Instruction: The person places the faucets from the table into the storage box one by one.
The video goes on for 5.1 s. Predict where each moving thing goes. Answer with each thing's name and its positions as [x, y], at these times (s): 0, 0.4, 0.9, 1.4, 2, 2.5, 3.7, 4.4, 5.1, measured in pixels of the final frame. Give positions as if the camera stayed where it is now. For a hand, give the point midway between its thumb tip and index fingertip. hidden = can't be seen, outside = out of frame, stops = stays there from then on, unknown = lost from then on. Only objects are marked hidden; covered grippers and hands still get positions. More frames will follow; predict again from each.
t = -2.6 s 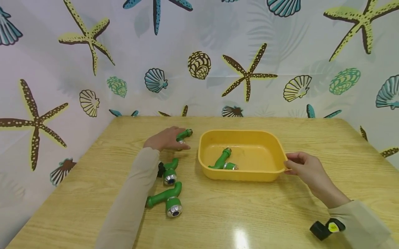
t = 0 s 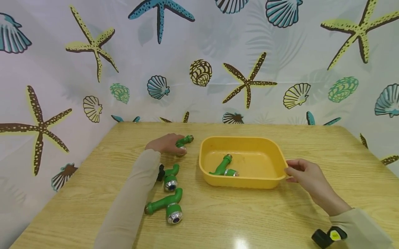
green faucet with chrome knob: [181, 142] [182, 143] [182, 143] [183, 146] [183, 146] [183, 147] [180, 136] [184, 133] [189, 131]
left hand: [187, 143] [187, 145] [187, 146] [187, 149] [188, 149] [188, 149] [187, 142] [192, 138] [197, 134]

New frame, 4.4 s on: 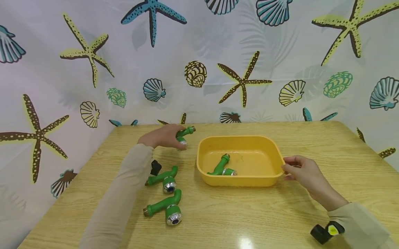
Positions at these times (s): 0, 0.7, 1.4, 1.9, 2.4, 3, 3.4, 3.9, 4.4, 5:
green faucet with chrome knob: [181, 134] [186, 132] [191, 131] [193, 131] [195, 129] [194, 129] [198, 129] [203, 130] [208, 130] [212, 130]
left hand: [189, 139] [194, 135] [199, 135] [201, 134] [203, 133] [202, 133] [205, 134] [211, 134] [216, 134] [220, 134]

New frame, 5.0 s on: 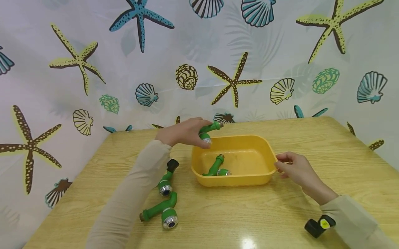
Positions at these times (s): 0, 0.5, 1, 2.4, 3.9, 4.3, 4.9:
green faucet with chrome knob: [204, 131] [211, 131] [219, 134] [236, 145] [249, 149] [251, 151] [248, 153]
left hand: [212, 134] [219, 134] [226, 136] [242, 148] [252, 156] stops

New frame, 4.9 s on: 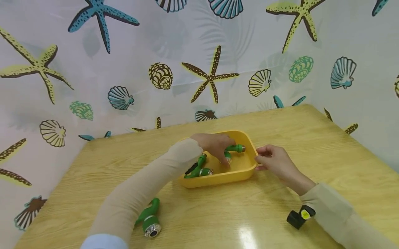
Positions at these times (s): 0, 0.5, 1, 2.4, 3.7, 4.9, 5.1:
left hand: [233, 155] [234, 157] [234, 158] [239, 144] [195, 123] [151, 131] [148, 131]

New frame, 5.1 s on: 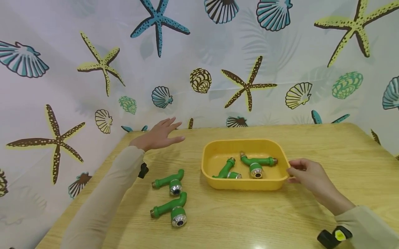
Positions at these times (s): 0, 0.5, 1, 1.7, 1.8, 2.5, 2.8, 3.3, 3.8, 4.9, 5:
green faucet with chrome knob: [172, 182] [172, 182] [172, 182] [172, 182] [172, 182] [172, 182] [172, 181] [173, 182] [171, 177] [172, 159] [172, 158]
left hand: [184, 130] [181, 135] [185, 147] [188, 170] [188, 172] [184, 178] [182, 179] [183, 183] [182, 180] [181, 163] [182, 162]

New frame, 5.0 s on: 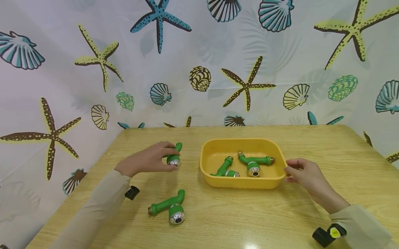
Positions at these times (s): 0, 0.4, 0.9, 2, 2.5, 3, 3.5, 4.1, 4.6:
green faucet with chrome knob: [171, 156] [174, 152] [178, 150] [184, 146] [189, 144] [194, 144] [205, 142] [213, 142] [219, 142]
left hand: [181, 160] [183, 157] [187, 156] [192, 151] [197, 150] [201, 150] [212, 150] [220, 150] [226, 149]

